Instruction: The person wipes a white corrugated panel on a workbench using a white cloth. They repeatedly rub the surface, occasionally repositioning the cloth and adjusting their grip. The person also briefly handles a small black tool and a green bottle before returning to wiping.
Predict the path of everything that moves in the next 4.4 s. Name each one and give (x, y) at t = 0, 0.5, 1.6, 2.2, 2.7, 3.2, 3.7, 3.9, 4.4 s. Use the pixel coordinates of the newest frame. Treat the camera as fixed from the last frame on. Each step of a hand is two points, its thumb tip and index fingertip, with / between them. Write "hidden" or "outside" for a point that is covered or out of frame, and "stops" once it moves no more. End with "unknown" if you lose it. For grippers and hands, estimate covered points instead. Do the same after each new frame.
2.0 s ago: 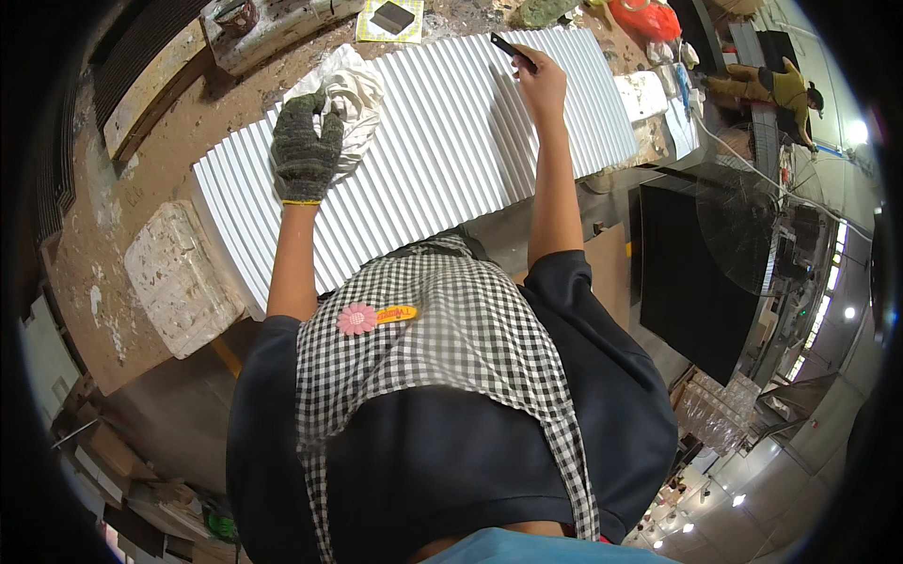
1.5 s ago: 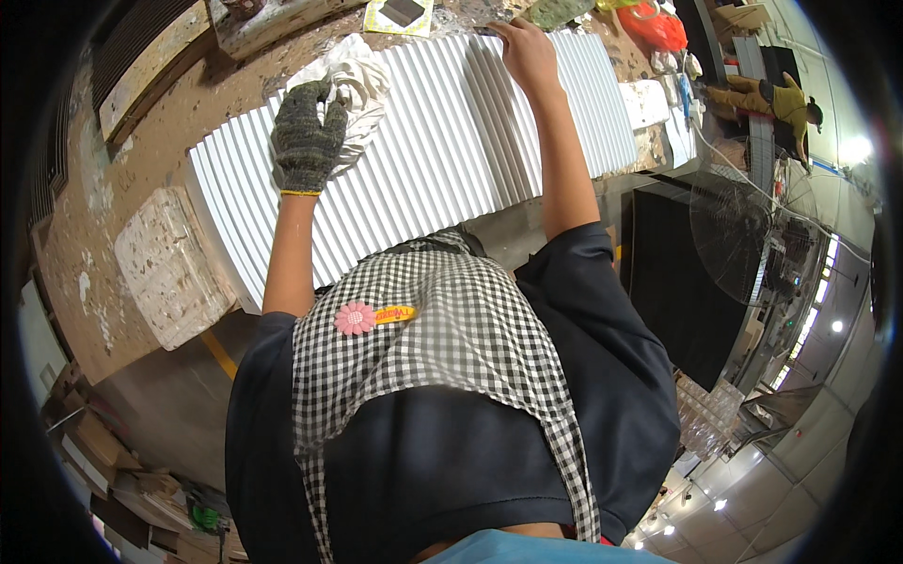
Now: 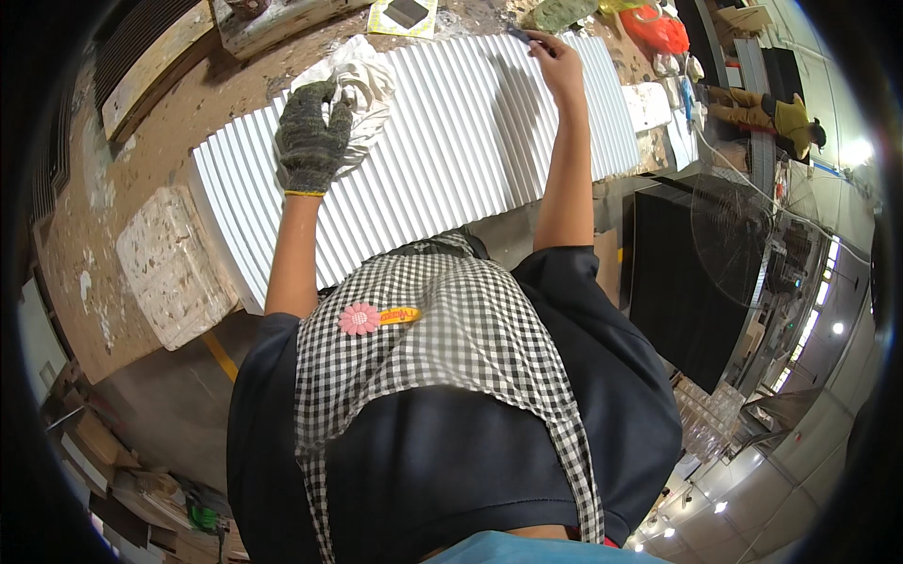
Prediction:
white cloth: (358, 92) (355, 94) (334, 96) (527, 126) (450, 38) (567, 119) (520, 0) (529, 30) (598, 252)
small black blade tool: (528, 38) (487, 48) (644, 98) stops
left hand: (342, 102)/(332, 87) (341, 102)/(329, 88) (316, 102)/(302, 93) (387, 77)/(385, 63) (395, 63)/(381, 49) (381, 73)/(369, 56) (371, 67)/(352, 56) (378, 64)/(362, 49) (373, 67)/(362, 51)
right hand: (529, 42)/(526, 31) (493, 55)/(490, 46) (640, 92)/(648, 93) (519, 143)/(538, 122) (448, 17)/(454, 12) (576, 133)/(601, 126) outside (531, 52)/(533, 38) (616, 224)/(626, 209)

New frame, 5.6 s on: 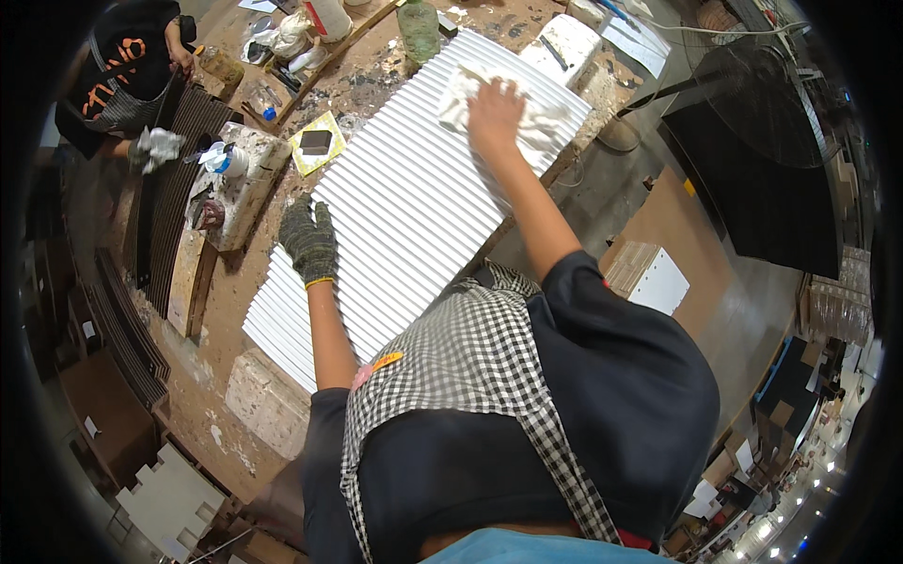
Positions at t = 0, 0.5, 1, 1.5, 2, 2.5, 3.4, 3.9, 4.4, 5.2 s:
white cloth: (505, 110) (465, 81) (524, 119) (416, 85) (540, 221) (554, 250) (482, 283) (343, 163) (384, 274) (372, 307)
left hand: (320, 204)/(305, 198) (321, 202)/(306, 194) (324, 202)/(310, 197) (320, 203)/(307, 197) (322, 198)/(308, 192) (326, 194)/(311, 185) (286, 363)/(274, 360) (314, 348)/(291, 348) (377, 372)/(322, 362) (389, 347)/(351, 331)
right hand: (467, 101)/(484, 87) (438, 66)/(428, 51) (537, 114)/(542, 96) (393, 44)/(393, 40) (544, 192)/(544, 177) (513, 265)/(514, 250) (480, 272)/(466, 255) (313, 188)/(305, 173) (399, 294)/(377, 279) (381, 307)/(358, 292)

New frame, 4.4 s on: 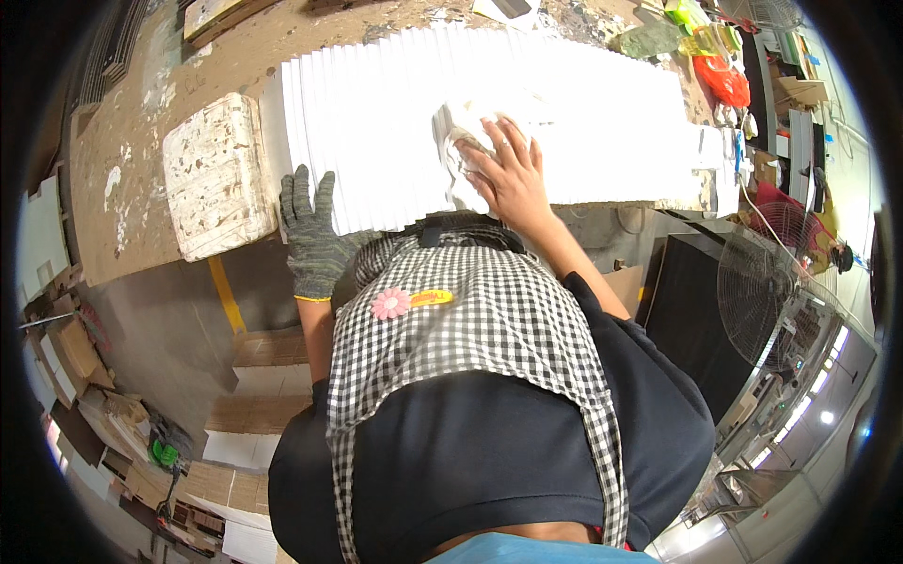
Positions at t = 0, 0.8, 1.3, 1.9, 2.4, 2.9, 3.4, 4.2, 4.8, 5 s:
white cloth: (477, 148) (445, 165) (467, 142) (478, 19) (464, 48) (476, 204) (676, 198) (637, 198) (624, 157) (622, 153)
ribbed stack of white panels: (487, 127) (487, 127) (487, 127) (487, 127) (487, 127) (487, 127) (487, 127) (469, 107) (445, 108) (444, 107)
left hand: (372, 229)/(329, 174) (416, 214)/(404, 168) (415, 17)/(423, 8) (432, 18)/outside (433, 22)/(442, 2) (407, 20)/(419, 7) (383, 101)/(369, 76) (299, 173)/(268, 161) (191, 196)/(165, 205) (181, 204)/(163, 215)
right hand: (471, 175)/(467, 146) (450, 172)/(448, 141) (469, 148)/(477, 131) (468, 8)/(483, 0) (453, 32)/(466, 19) (465, 191)/(476, 176) (696, 184)/(703, 191) (643, 173)/(652, 166) (629, 121)/(618, 114) (629, 117)/(620, 108)

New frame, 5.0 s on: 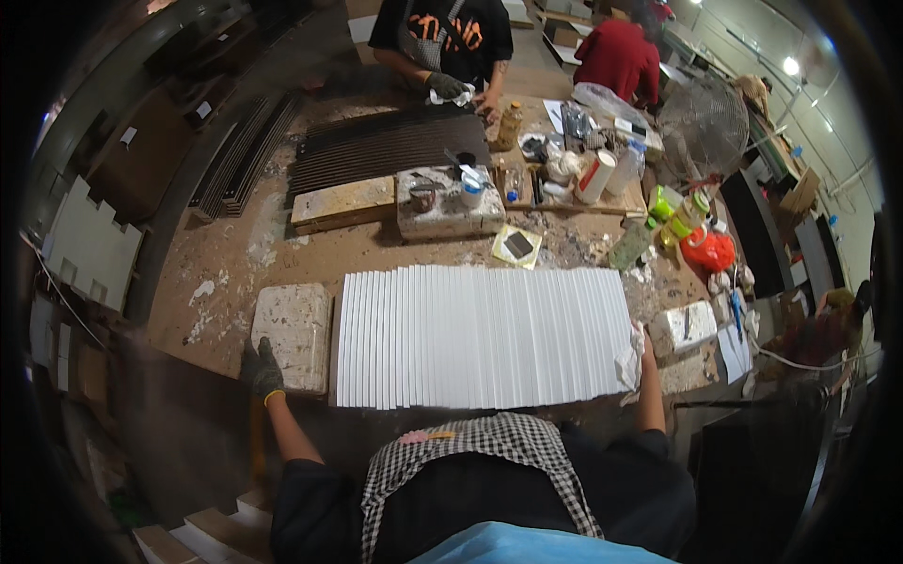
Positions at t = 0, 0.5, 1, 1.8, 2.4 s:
white cloth: (631, 360) (631, 356) (624, 356) (638, 344) (632, 337)
ribbed stack of white panels: (484, 337) (486, 338) (486, 339) (469, 339) (462, 343)
left hand: (264, 339)/(246, 338) (321, 338)/(298, 323) (449, 366)/(420, 330) (371, 354)/(352, 328) (370, 358)/(349, 333)
right hand: (633, 325)/(626, 319) (632, 324)/(633, 319) (630, 316)/(640, 316) (613, 324)/(617, 320) (602, 324)/(609, 320)

